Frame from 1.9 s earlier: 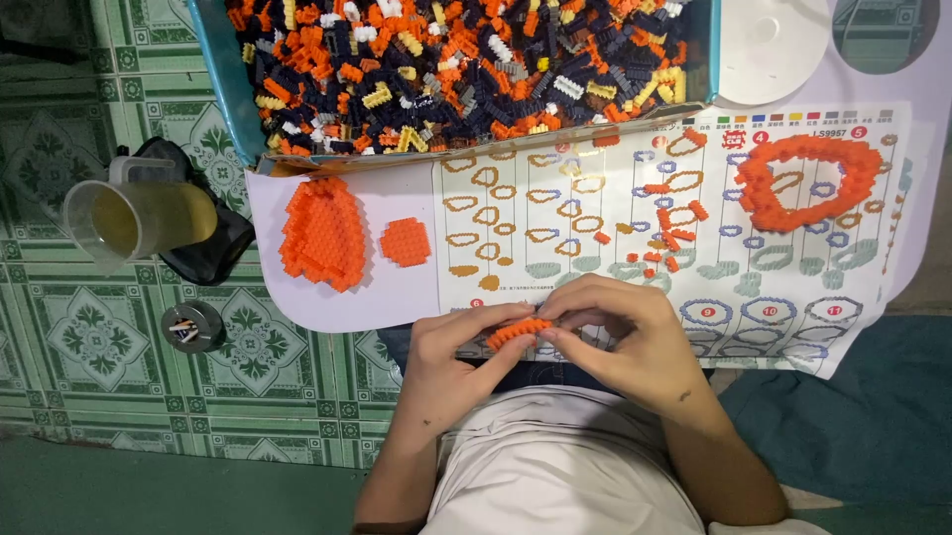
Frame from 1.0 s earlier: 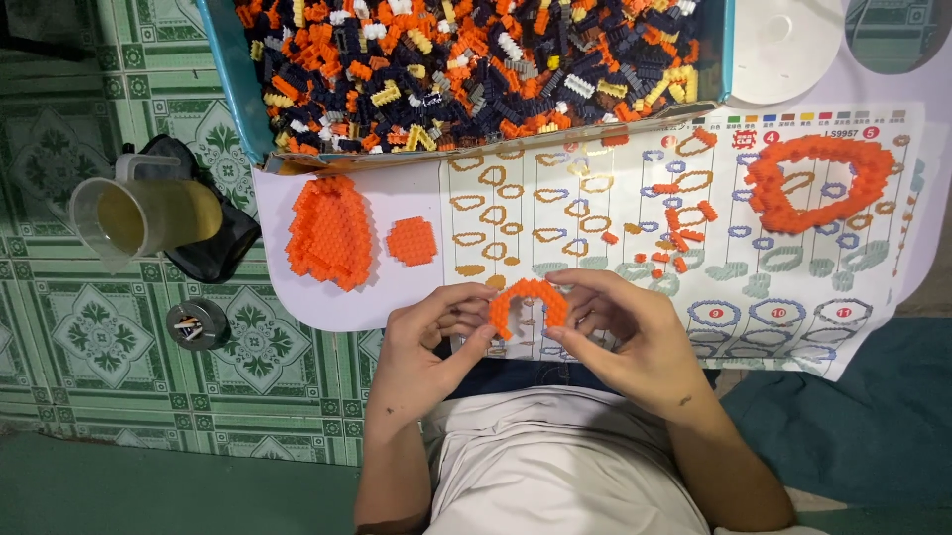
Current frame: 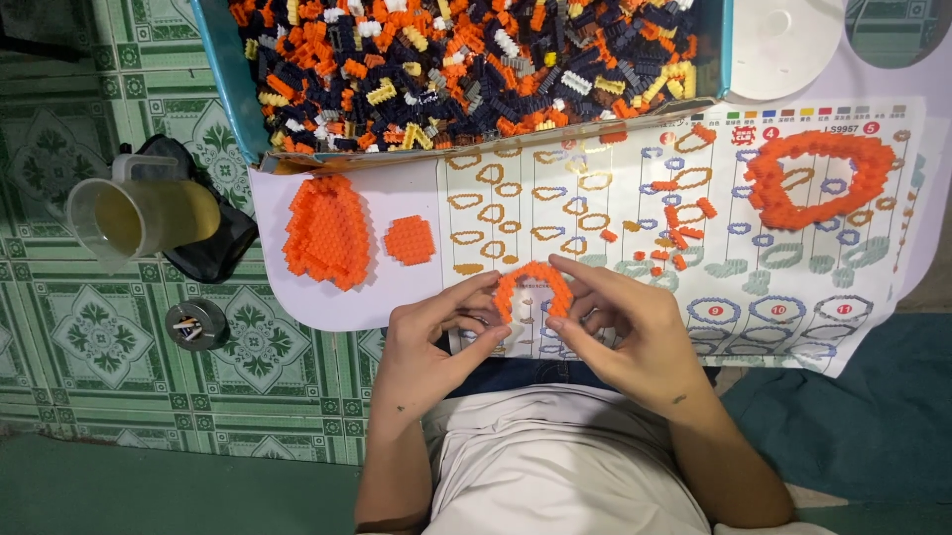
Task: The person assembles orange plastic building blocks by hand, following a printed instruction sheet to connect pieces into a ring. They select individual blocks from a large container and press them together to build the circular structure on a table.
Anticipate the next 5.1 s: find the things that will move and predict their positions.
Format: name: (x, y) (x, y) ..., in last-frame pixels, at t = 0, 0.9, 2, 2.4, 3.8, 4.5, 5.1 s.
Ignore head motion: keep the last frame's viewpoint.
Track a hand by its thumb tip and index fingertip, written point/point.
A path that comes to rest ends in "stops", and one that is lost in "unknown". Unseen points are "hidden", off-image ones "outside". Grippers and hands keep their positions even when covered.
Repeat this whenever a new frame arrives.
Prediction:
small orange block ring assembly: (531, 290) (525, 281) (565, 297) (570, 287) (576, 294) stops
tiny orange block: (640, 256) (629, 257) (618, 310) (586, 316) (576, 329) hidden hidden
left hand: (503, 337)/(495, 275) (507, 327)/(490, 277) (545, 338)/(538, 303) (551, 336)/(543, 298) (558, 342)/(544, 311) (564, 337)/(549, 312) (562, 339)/(552, 308)
right hand: (556, 326)/(550, 257) (634, 247)/(630, 237) (619, 333)/(629, 322) (593, 341)/(600, 326) (588, 350)/(589, 334) (593, 344)/(592, 328) (588, 342)/(586, 326)

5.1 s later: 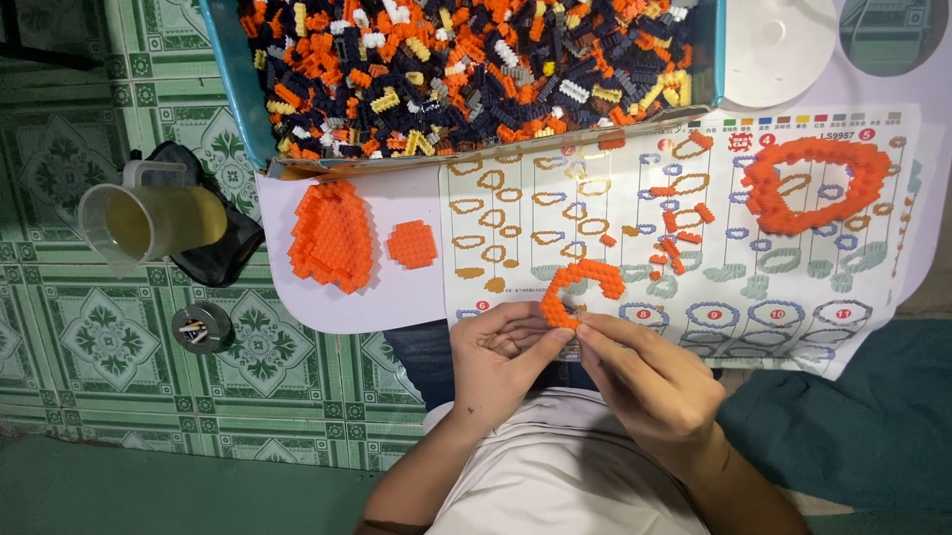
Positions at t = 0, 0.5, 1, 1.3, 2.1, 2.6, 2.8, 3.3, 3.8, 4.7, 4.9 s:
small orange block ring assembly: (580, 293) (578, 294) (563, 285) (554, 283) (559, 279) (610, 309) (597, 298) (585, 291) stops
small orange block: hidden hidden hidden hidden hidden (684, 229) (713, 243) (621, 312) (588, 326) (577, 321) (577, 320)
left hand: (563, 343)/(553, 312) (559, 343)/(543, 314) (542, 333)/(528, 301) (537, 328)/(523, 301) (541, 327)/(526, 300) (580, 354)/(575, 319) (570, 344)/(562, 315) (562, 341)/(552, 309) stops
right hand: (588, 346)/(586, 330) (579, 347)/(577, 333) (658, 270)/(658, 245) (664, 259)/(675, 231) (693, 253)/(699, 226) (691, 238)/(699, 224) (711, 249)/(728, 233) (623, 337)/(635, 320) (595, 349)/(599, 330) (588, 345)/(588, 323) (590, 343)/(586, 323)

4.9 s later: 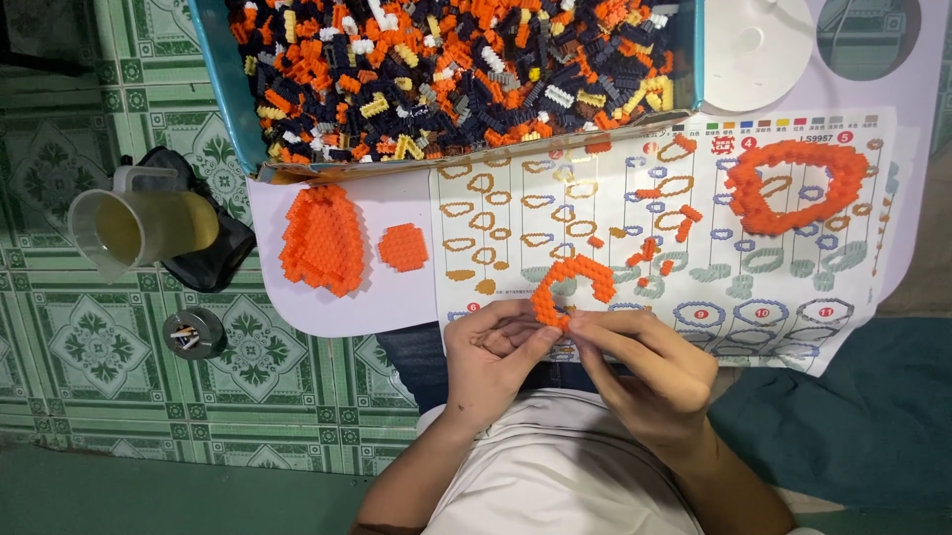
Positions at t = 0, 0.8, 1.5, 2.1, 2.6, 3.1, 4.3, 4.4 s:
small orange block ring assembly: (573, 291) (576, 299) (528, 275) (532, 264) (528, 261) (522, 268) (549, 288) (549, 287)
small orange block: (649, 248) (649, 248) (649, 248) (649, 248) (643, 246) hidden (555, 311) (555, 311)
left hand: (549, 341)/(541, 310) (550, 345)/(542, 313) (514, 313)/(491, 276) (526, 305)/(527, 293) (511, 309)/(516, 289) (522, 310)/(492, 271) (538, 338)/(520, 299) (537, 339)/(519, 300)
right hand: (579, 344)/(574, 324) (586, 345)/(571, 330) (566, 331)/(562, 311) (648, 261)/(638, 255) (647, 255)/(655, 233) (590, 314)/(589, 293) (563, 335)/(562, 316) (565, 335)/(562, 317)

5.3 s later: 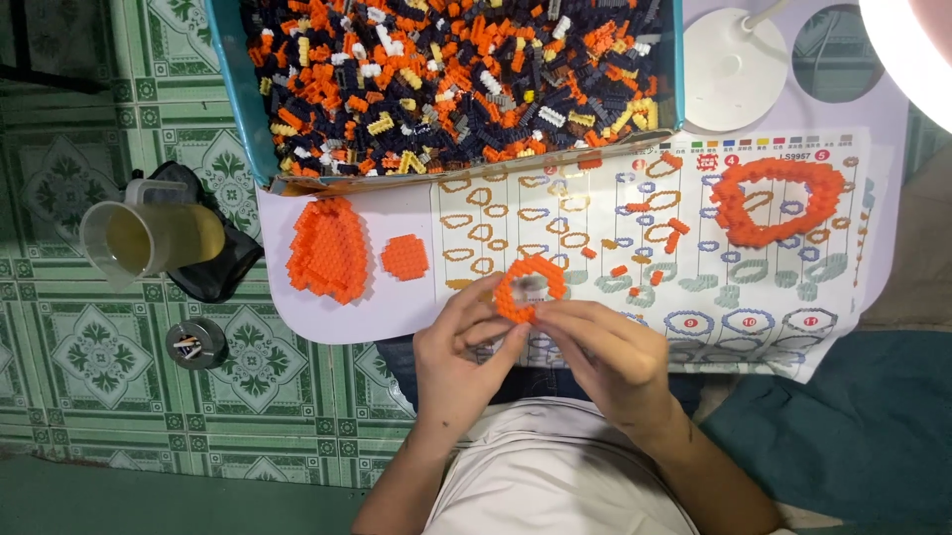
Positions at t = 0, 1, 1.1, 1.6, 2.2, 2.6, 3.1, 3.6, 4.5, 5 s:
small orange block ring assembly: (530, 288) (510, 287) (510, 288) (512, 289) (511, 288) (513, 289) (518, 290) stops
long orange block: (672, 242) (672, 242) (672, 242) (672, 242) (672, 242) (672, 242) (672, 242) (672, 242) (658, 251) (516, 313)
left hand: (527, 330)/(498, 277) (505, 325)/(480, 276) (506, 323)/(479, 277) (509, 323)/(483, 276) (516, 326)/(484, 273) (517, 327)/(484, 274) (510, 325)/(489, 267) (509, 327)/(500, 267) (507, 322)/(509, 285) (509, 324)/(512, 303)
right hand: (543, 320)/(532, 314) (525, 324)/(516, 317) (526, 325)/(517, 315) (595, 288)/(586, 284) (621, 271)/(619, 265) (612, 277)/(610, 263) (634, 294)/(639, 261) (676, 275)/(678, 248) (667, 263)/(664, 242) (537, 318)/(525, 313)

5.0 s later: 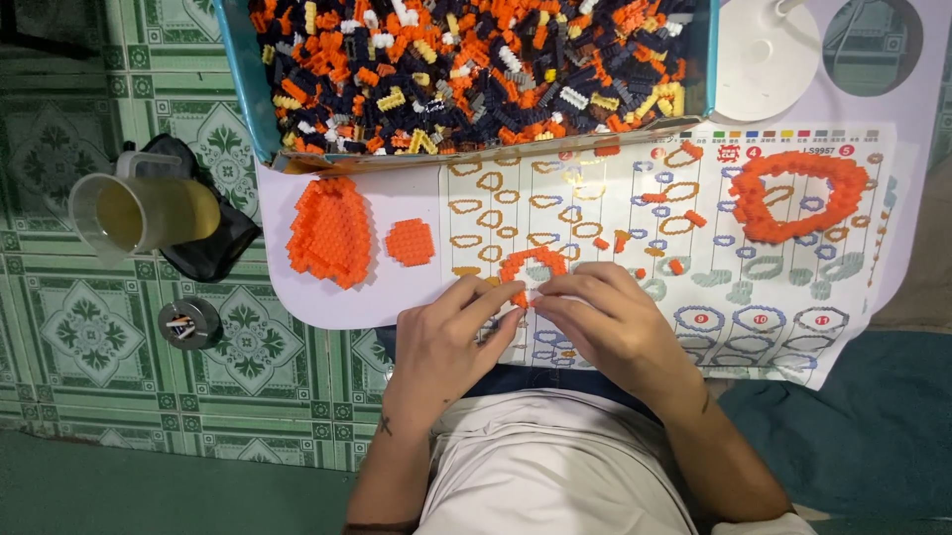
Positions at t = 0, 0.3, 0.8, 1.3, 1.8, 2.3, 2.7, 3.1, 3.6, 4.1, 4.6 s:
left hand: (519, 311)/(522, 290) (517, 311)/(521, 287) (519, 312)/(520, 288) (518, 310)/(520, 288) (516, 311)/(522, 287) (530, 309)/(543, 298) (535, 305)/(540, 301) stops

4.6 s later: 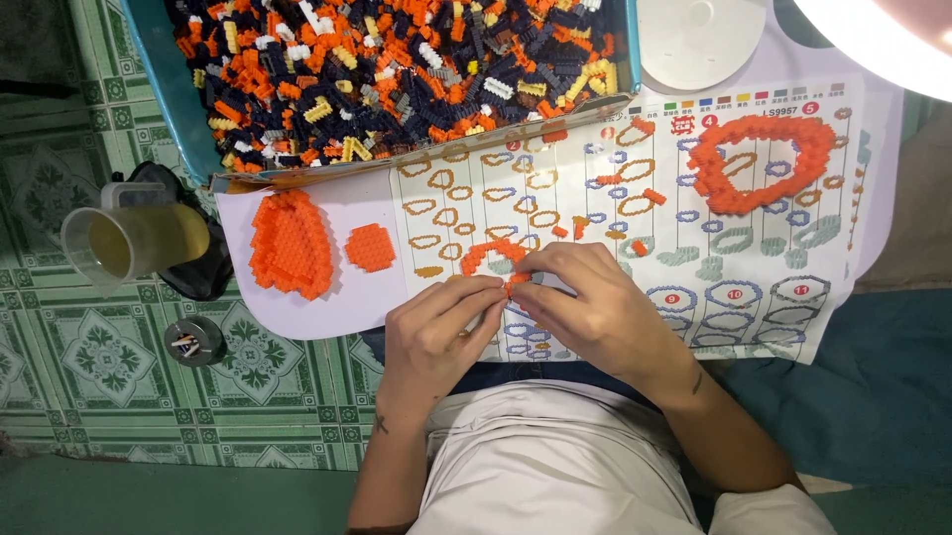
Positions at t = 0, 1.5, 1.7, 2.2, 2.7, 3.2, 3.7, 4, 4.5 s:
small orange block ring assembly: (495, 267) (504, 267) (509, 296) (481, 329) (471, 301) (476, 300) (498, 312) (503, 318) (504, 317)
left hand: (502, 294)/(506, 292) (505, 301)/(475, 242) (507, 326)/(480, 278) (487, 375)/(458, 325) (483, 340)/(446, 280) (480, 342)/(447, 284) (496, 353)/(468, 293) (501, 368)/(475, 307) (500, 366)/(480, 313)
right hand: (522, 298)/(510, 285) (593, 272)/(592, 254) (608, 270)/(604, 250) (598, 306)/(570, 286) (569, 288)/(556, 283) (559, 293)/(551, 288) (512, 330)/(501, 334) (522, 357)/(508, 342) (522, 355)/(507, 339)

